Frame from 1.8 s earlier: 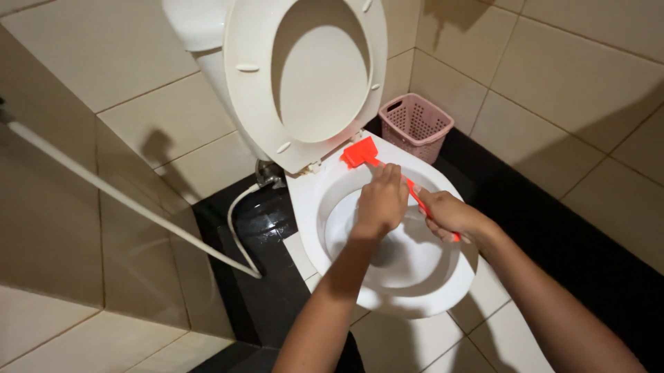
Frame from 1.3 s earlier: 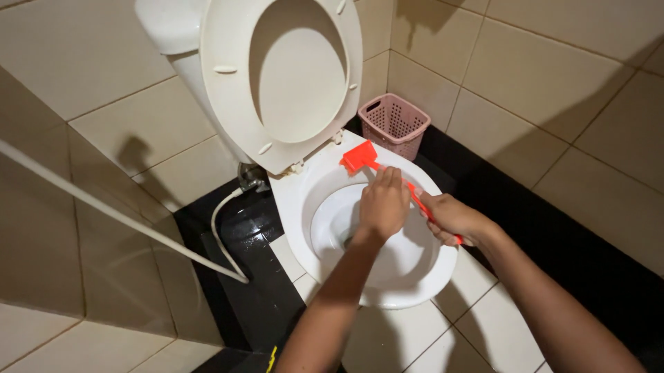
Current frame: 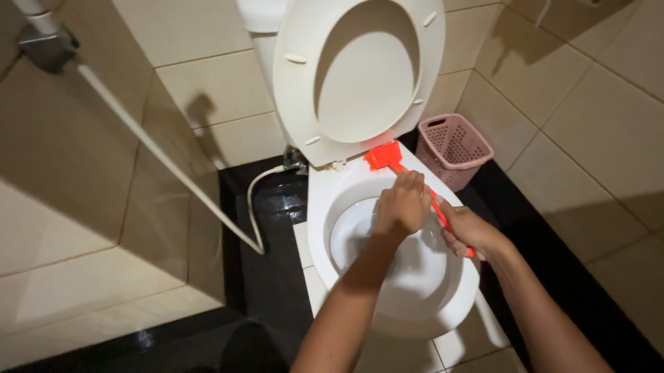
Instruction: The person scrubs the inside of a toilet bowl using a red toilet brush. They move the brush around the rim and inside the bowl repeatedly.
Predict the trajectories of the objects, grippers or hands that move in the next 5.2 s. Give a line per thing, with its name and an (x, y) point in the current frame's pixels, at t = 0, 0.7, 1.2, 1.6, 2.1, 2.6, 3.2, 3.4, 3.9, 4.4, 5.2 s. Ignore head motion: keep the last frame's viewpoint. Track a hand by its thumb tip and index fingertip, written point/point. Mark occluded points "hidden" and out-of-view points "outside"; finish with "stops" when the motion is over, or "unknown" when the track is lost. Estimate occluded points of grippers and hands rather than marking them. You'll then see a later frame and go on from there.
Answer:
red toilet brush: (427, 193) (407, 204) (396, 212) (375, 203) (361, 205) (354, 212) (351, 218) (352, 210) (353, 212) (358, 233) (356, 224)
left hand: (428, 191)/(421, 182) (408, 203)/(400, 199) (403, 217)/(392, 205) (403, 218)/(391, 204) (391, 216)/(375, 199) (388, 219)/(373, 205) (387, 226)/(368, 208) (387, 215)/(372, 203) (390, 219)/(373, 202) (398, 247)/(376, 224) (394, 235)/(375, 215)
right hand: (439, 198)/(446, 225) (420, 208)/(435, 237) (419, 220)/(434, 247) (418, 238)/(415, 220) (409, 223)/(400, 202) (408, 224)/(397, 202) (408, 229)/(397, 208) (407, 224)/(395, 204) (411, 222)/(401, 201) (418, 242)/(405, 216) (415, 235)/(407, 211)

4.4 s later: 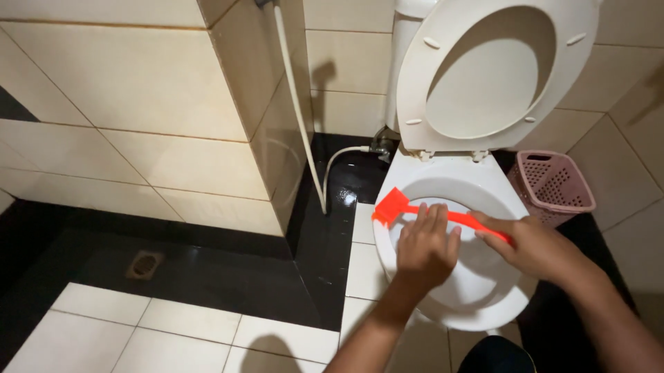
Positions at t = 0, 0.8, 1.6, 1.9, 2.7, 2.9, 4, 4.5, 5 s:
red toilet brush: (423, 210) (424, 202) (423, 198) (425, 212) (427, 194) (424, 199) (421, 206) (416, 211) (408, 218)
left hand: (457, 232)/(443, 206) (457, 221)/(445, 200) (450, 217)/(442, 197) (451, 235)/(444, 213) (443, 215)/(442, 203) (441, 222)/(440, 205) (432, 229)/(431, 220) (429, 235)/(431, 218) (419, 251)/(426, 226)
right hand: (477, 237)/(473, 213) (476, 231)/(475, 210) (472, 232)/(470, 211) (471, 252)/(470, 232) (458, 238)/(465, 222) (457, 247)/(463, 229) (442, 251)/(455, 240) (437, 256)/(451, 245) (438, 267)/(451, 254)

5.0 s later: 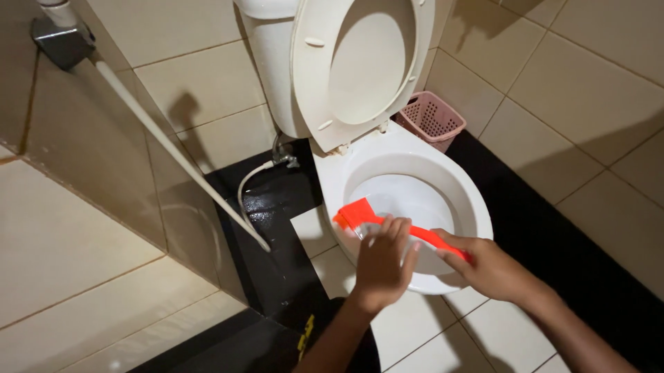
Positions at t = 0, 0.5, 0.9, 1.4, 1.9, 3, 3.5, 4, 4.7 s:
red toilet brush: (386, 223) (381, 215) (389, 226) (398, 232) (391, 217) (432, 243) (489, 255) (519, 252) (518, 234)
left hand: (417, 248)/(407, 222) (406, 235)/(398, 215) (417, 246)/(407, 223) (429, 258)/(415, 228) (418, 239)/(409, 215) (468, 272)/(448, 237) (530, 295)/(506, 252) (558, 298)/(541, 254) (545, 264)/(535, 234)
right hand: (440, 253)/(436, 232) (426, 249)/(424, 225) (439, 256)/(436, 236) (458, 261)/(443, 238) (436, 250)/(433, 230) (494, 264)/(479, 250) (552, 304)/(540, 264) (578, 312)/(574, 274) (566, 279)/(566, 253)

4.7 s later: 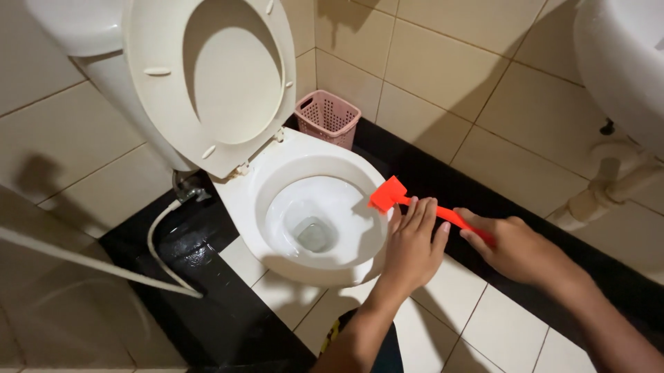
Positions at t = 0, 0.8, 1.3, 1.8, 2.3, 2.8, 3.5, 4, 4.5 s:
red toilet brush: (420, 205) (423, 200) (398, 172) (370, 159) (415, 183) (407, 178) (368, 163) (341, 158) (323, 173)
left hand: (445, 226)/(433, 201) (446, 219)/(438, 196) (411, 179)/(405, 165) (380, 165)/(375, 154) (437, 196)/(429, 180) (427, 192)/(419, 177) (382, 169)/(374, 158) (358, 166)/(350, 160) (339, 177)/(329, 165)
right hand: (466, 234)/(462, 210) (467, 231)/(463, 206) (426, 194)/(425, 172) (394, 183)/(393, 163) (456, 209)/(452, 187) (445, 205)/(442, 183) (397, 188)/(392, 166) (372, 183)/(365, 164) (354, 193)/(346, 175)

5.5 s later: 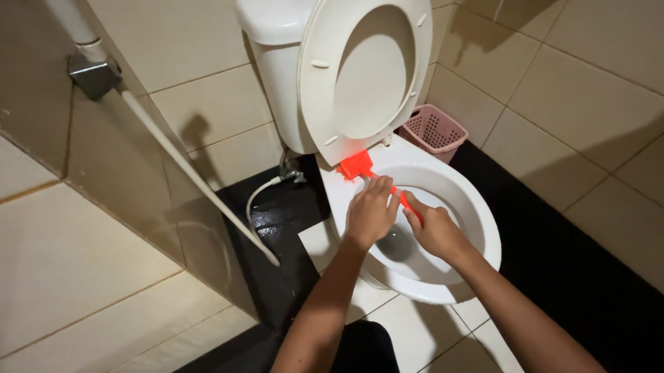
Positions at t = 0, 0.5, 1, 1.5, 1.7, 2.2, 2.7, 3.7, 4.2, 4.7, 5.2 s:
red toilet brush: (380, 179) (374, 182) (377, 183) (379, 184) (380, 183) (384, 182) (382, 179) (384, 178) (400, 179) (426, 176) (393, 167)
left hand: (397, 193)/(389, 180) (392, 196)/(386, 181) (392, 197)/(387, 183) (395, 198)/(389, 185) (396, 197)/(390, 183) (399, 194)/(391, 181) (398, 191)/(389, 180) (403, 188)/(394, 181) (416, 193)/(406, 176) (451, 205)/(446, 172) (429, 193)/(418, 161)
right hand: (407, 213)/(404, 191) (401, 215)/(400, 193) (401, 217)/(402, 195) (405, 217)/(403, 195) (407, 216)/(404, 194) (413, 212)/(407, 189) (412, 209)/(405, 188) (412, 208)/(408, 186) (437, 208)/(432, 197) (465, 208)/(465, 204) (438, 201)/(434, 196)

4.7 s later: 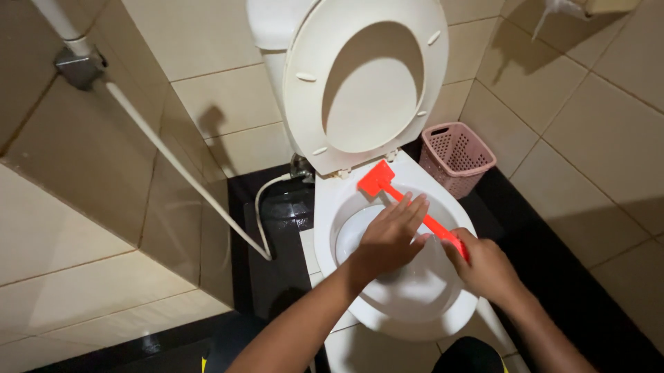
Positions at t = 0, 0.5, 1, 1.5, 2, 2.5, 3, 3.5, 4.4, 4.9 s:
red toilet brush: (408, 203) (372, 188) (370, 181) (367, 177) (380, 187) (403, 213) (407, 216) (425, 220) (446, 228) (415, 224)
left hand: (426, 239)/(425, 203) (401, 223)/(393, 188) (395, 220)/(389, 181) (393, 215)/(385, 177) (401, 225)/(396, 187) (423, 246)/(416, 209) (421, 249)/(415, 216) (437, 254)/(432, 219) (455, 269)/(453, 232) (431, 262)/(422, 229)
right hand: (444, 244)/(448, 239) (416, 231)/(415, 225) (410, 225)/(410, 218) (407, 219)/(407, 212) (415, 231)/(416, 226) (435, 249)/(430, 247) (436, 251)/(435, 241) (456, 254)/(455, 242) (485, 267)/(481, 253) (456, 256)/(454, 245)

